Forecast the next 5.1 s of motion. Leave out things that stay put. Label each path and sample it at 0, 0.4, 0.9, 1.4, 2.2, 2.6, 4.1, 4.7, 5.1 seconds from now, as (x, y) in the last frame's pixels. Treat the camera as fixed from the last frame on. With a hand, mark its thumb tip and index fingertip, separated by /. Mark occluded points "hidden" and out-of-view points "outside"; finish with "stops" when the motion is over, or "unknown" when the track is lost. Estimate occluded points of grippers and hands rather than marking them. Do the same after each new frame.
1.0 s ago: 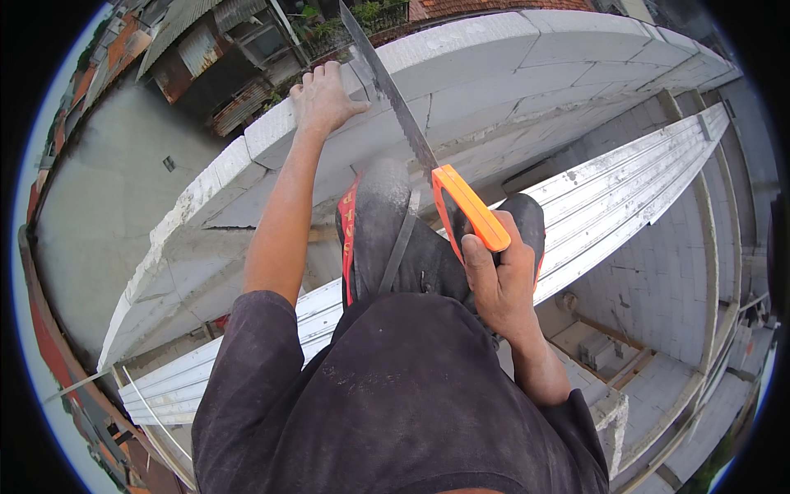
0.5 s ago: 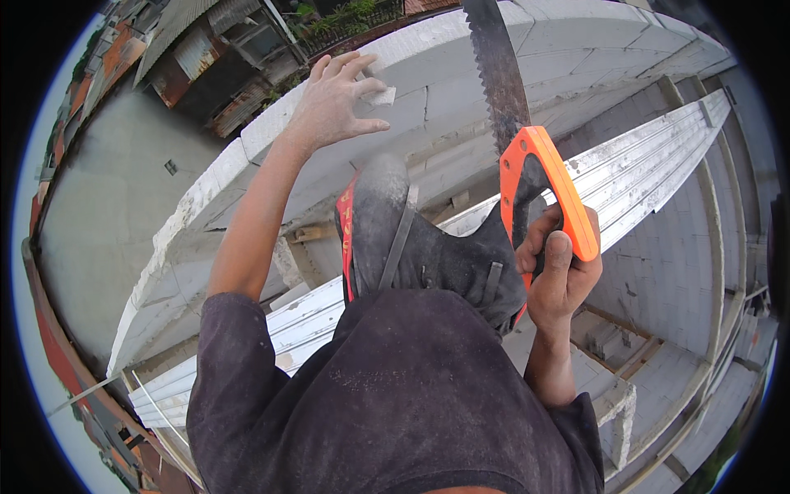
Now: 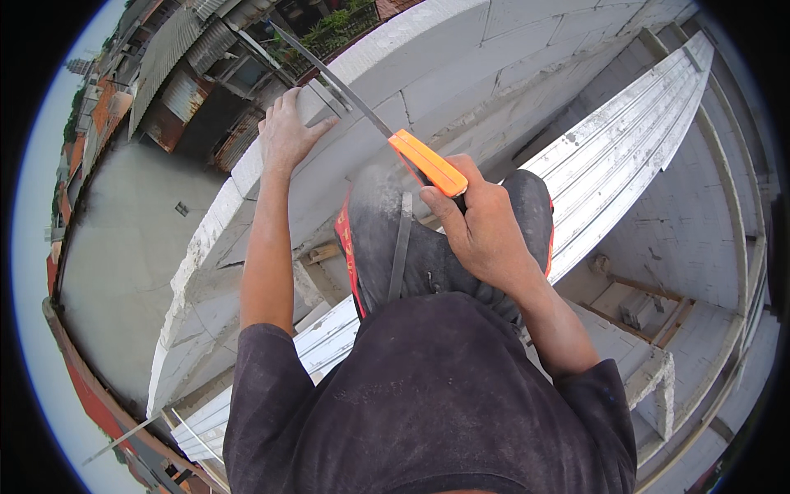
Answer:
hand saw with orange handle: (388, 133) (407, 163) (373, 128) (364, 120) (379, 137) (379, 126) (408, 191) (383, 140) (437, 95)
left hand: (336, 121)/(297, 90) (335, 119)/(297, 91) (335, 118)/(298, 90) (335, 118)/(297, 90) (335, 112)/(307, 82) (315, 110)/(296, 81) (334, 114)/(307, 83) stops
right hand: (427, 194)/(440, 175) (443, 224)/(454, 204) (410, 169)/(419, 162) (394, 154)/(407, 141) (408, 186)/(425, 176) (389, 178)/(413, 174) (447, 234)/(453, 223) (417, 198)/(432, 181) (493, 208)/(497, 185)

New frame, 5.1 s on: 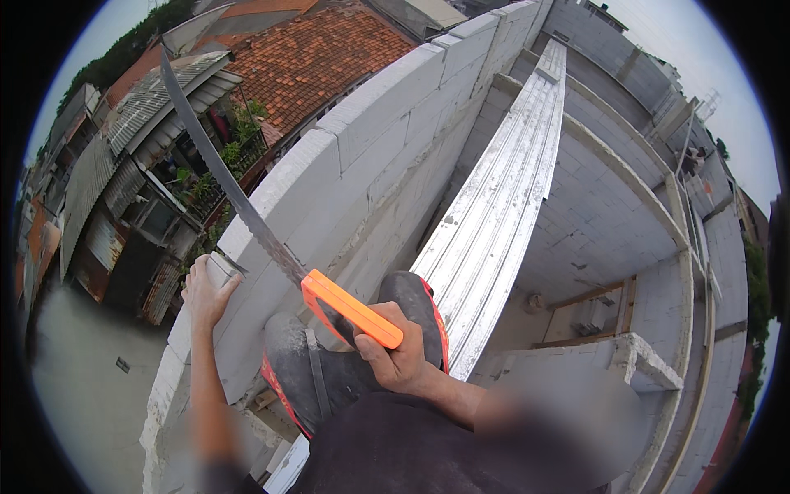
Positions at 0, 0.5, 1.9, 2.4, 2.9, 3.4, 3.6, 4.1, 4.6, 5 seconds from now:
hand saw with orange handle: (294, 268) (478, 221) (487, 271) (480, 278) (459, 287) (460, 253) (388, 248) (274, 315) (286, 329) (256, 310)
left hand: (237, 283)/(207, 258) (230, 283)/(202, 254) (238, 280)/(212, 252) (234, 276)/(213, 256) (238, 277)/(218, 258) (247, 276)/(213, 243) (239, 290)/(200, 259) (235, 293)/(204, 267) stops
right hand: (361, 338)/(359, 319) (487, 262)/(481, 264) (476, 303)/(482, 306) (472, 309)/(480, 311) (456, 315)/(463, 317) (465, 304)/(467, 300) (415, 326)/(418, 303) (317, 367)/(316, 339) (331, 380)/(329, 353) (293, 349)/(299, 332)

